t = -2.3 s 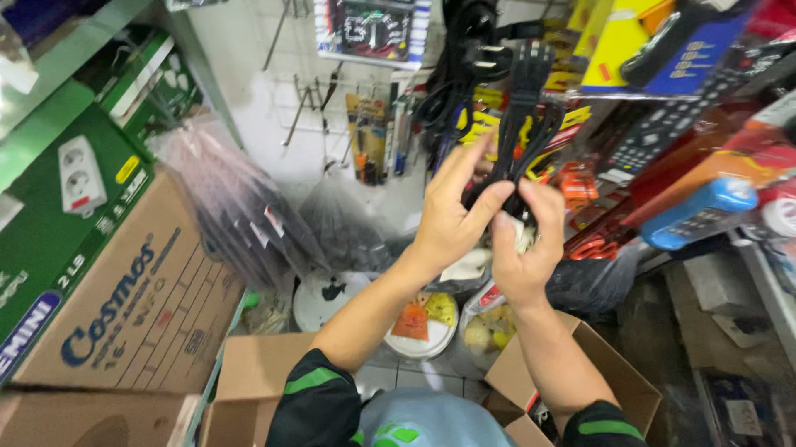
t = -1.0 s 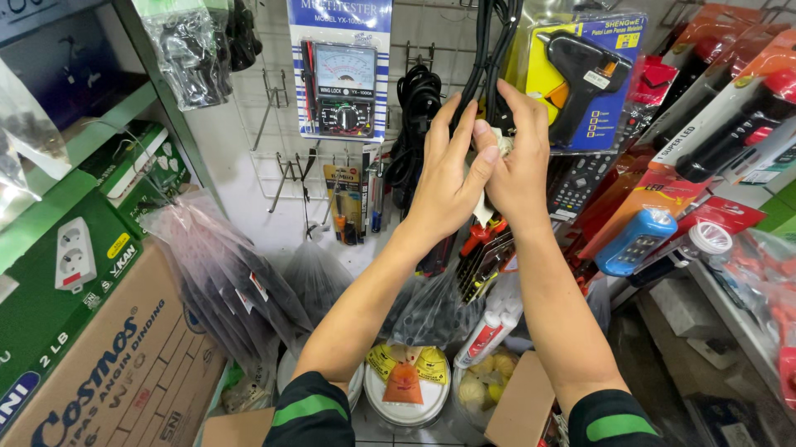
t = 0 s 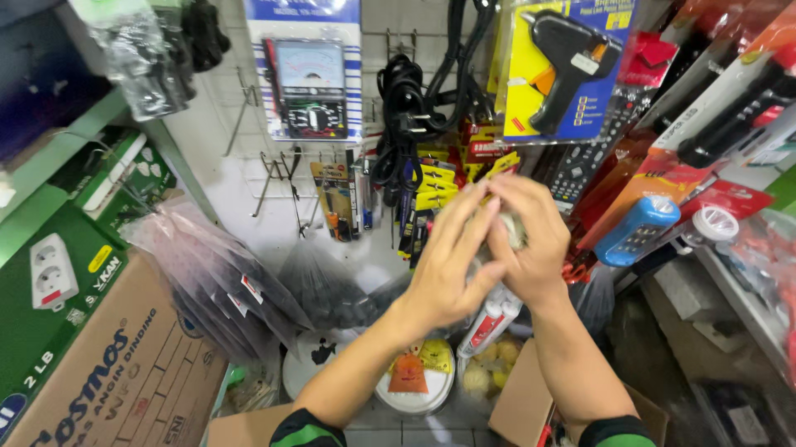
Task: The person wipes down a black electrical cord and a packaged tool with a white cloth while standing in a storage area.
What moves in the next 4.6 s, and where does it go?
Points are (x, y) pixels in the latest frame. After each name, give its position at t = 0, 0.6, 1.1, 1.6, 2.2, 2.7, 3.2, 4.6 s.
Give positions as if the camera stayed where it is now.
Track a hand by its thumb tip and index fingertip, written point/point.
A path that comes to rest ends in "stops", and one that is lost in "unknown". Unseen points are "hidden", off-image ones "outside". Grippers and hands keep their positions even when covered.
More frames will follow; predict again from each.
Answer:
white cloth: (512, 230) (497, 405) outside outside outside outside (539, 411) (534, 410)
bundled black power cord: hidden hidden hidden outside outside (518, 424) (514, 414) (525, 407)
left hand: (505, 265)/(491, 200) (489, 394)/(492, 390) outside outside outside (527, 422)/(530, 426) (523, 415)/(531, 417) (544, 412)/(544, 376)
right hand: (493, 217)/(499, 187) (487, 418)/(510, 394) outside outside outside outside (562, 396)/(544, 399) (540, 392)/(531, 392)

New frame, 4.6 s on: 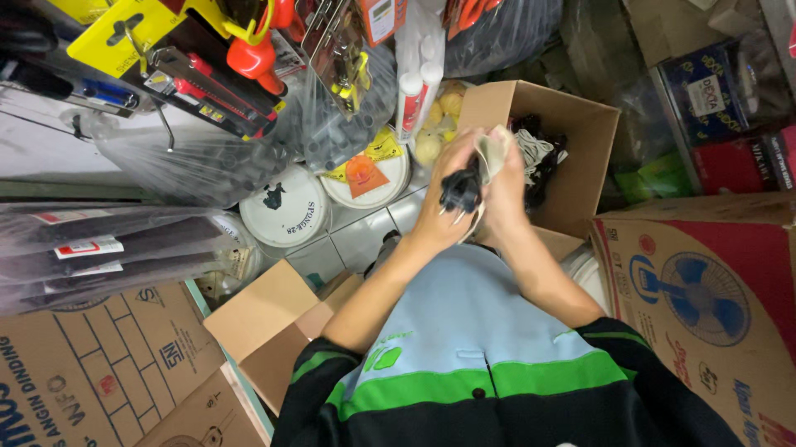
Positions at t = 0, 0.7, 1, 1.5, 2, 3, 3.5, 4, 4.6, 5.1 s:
white cloth: (490, 161) (463, 184) (516, 167) (474, 189) (523, 138) (451, 206) (440, 175) (476, 167) (484, 228) (427, 175)
bundled black power cord: (461, 190) (463, 190) (463, 187) (437, 252) (474, 169) (391, 99) (354, 43) (222, 147) (422, 177) (327, 106)
left hand: (487, 184)/(476, 140) (473, 197)/(478, 173) (477, 197)/(470, 208) (469, 198)/(462, 181) (478, 199)/(479, 194) (406, 147)/(416, 112) (399, 130)/(385, 70) (280, 176)/(235, 105) (288, 142)/(274, 92) (374, 153)/(341, 92)
right hand: (493, 139)/(483, 141) (473, 164)/(482, 132) (525, 141)/(513, 114) (470, 173)/(484, 137) (548, 104)/(553, 87) (442, 190)/(443, 146) (422, 150)/(425, 70) (488, 128)/(480, 87) (468, 161)/(459, 130) (413, 156)/outside

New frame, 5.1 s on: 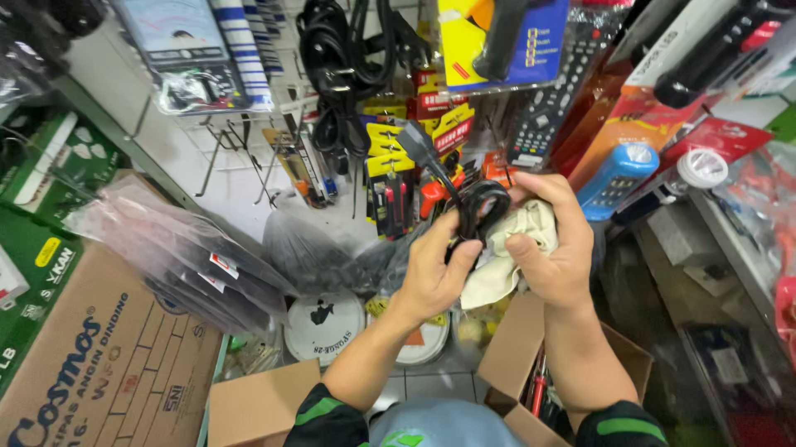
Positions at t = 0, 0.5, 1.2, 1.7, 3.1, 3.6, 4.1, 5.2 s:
white cloth: (507, 251) (437, 166) (419, 77) hidden (540, 385) (544, 434) hidden (566, 321)
bundled black power cord: (470, 211) (411, 10) outside outside hidden hidden hidden hidden
bundled black power cord: hidden hidden hidden hidden hidden hidden (554, 407) (530, 365)
left hand: (477, 242)/(472, 212) (422, 39)/(416, 11) outside outside (531, 374)/(541, 356) (555, 402)/(564, 390) (554, 392)/(559, 383) (565, 343)/(567, 342)
right hand: (506, 238)/(519, 181) (435, 135)/(442, 56) (407, 59)/outside (398, 5)/outside (544, 365)/(543, 355) (552, 411)/(567, 402) (544, 401)/(554, 394) (584, 307)/(575, 299)

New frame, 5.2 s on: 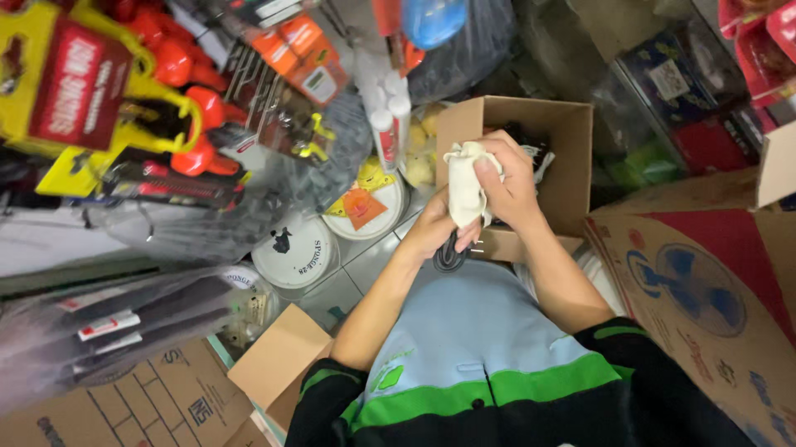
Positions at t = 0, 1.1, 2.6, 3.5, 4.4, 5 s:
white cloth: (468, 184) (473, 185) (444, 203) (455, 175) (423, 162) (457, 133)
bundled black power cord: (450, 248) (434, 206) hidden (444, 225) (455, 206) (466, 228)
left hand: (477, 204)/(480, 200) (449, 202)/(450, 187) (459, 218)/(459, 191) (430, 199)/(446, 199) (468, 228)/(466, 236) (475, 211)/(488, 231)
right hand: (479, 159)/(470, 147) (470, 159)/(464, 148) (467, 190)/(466, 171) (464, 172)/(470, 175) (460, 186)/(461, 171) (499, 160)/(487, 156)

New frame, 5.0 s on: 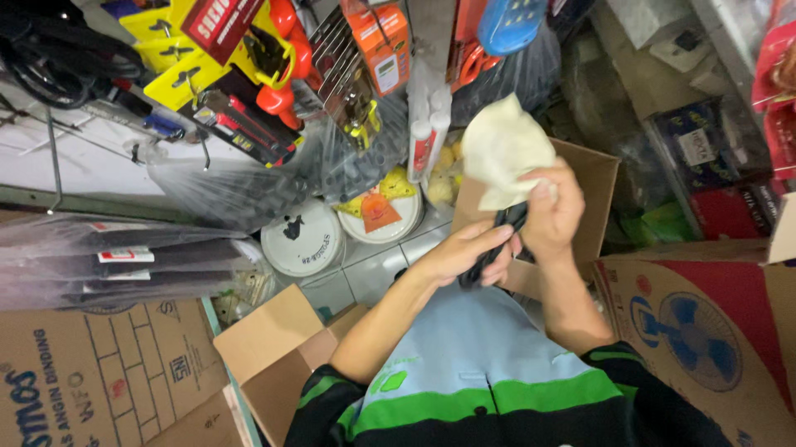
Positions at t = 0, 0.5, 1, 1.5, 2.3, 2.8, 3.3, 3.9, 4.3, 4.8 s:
white cloth: (506, 151) (512, 147) (483, 234) (472, 207) (398, 170) (235, 124) outside outside (250, 1) (424, 106)
bundled black power cord: (495, 242) (492, 222) (400, 150) (431, 185) (254, 88) outside hidden hidden hidden hidden
left hand: (507, 228)/(514, 250) (488, 219)/(501, 231) (409, 167)/(409, 136) (409, 210)/(409, 181) (274, 129)/(278, 46) unknown
right hand: (542, 184)/(529, 178) (549, 174)/(536, 160) (483, 211)/(481, 167) (490, 143)/(482, 129) (370, 133)/(352, 16) (213, 65)/outside unknown

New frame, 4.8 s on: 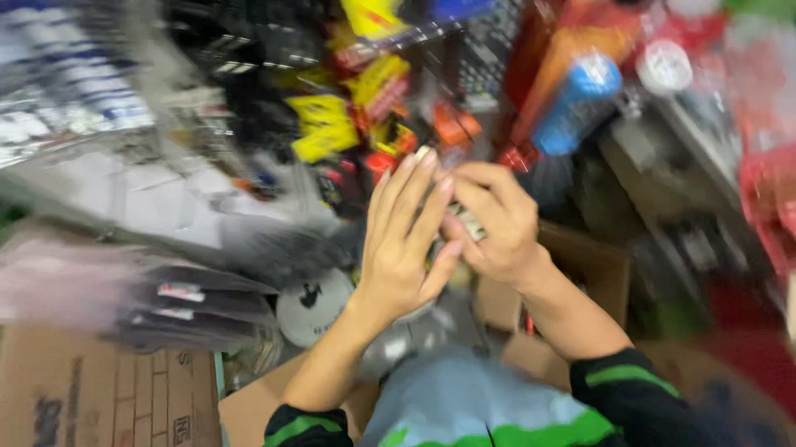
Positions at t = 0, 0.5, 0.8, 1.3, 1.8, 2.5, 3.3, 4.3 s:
white cloth: (466, 223) (532, 362) (534, 386) (534, 312) (524, 320) (533, 324) hidden (564, 346)
bundled black power cord: hidden hidden hidden hidden (536, 295) (538, 293) (546, 325) (542, 319)
left hand: (456, 240)/(443, 182) (529, 363)/(531, 333) (541, 356)/(541, 335) (532, 320)/(539, 306) (530, 317)/(535, 303) (531, 315)/(536, 304) (526, 327)/(541, 306) (537, 334)/(546, 325)
right hand: (444, 210)/(448, 178) (524, 352)/(529, 340) (536, 354)/(537, 350) (542, 294)/(569, 289) (525, 303)/(542, 294) (528, 303)/(546, 293) (538, 339)/(545, 329) (594, 315)/(585, 300)

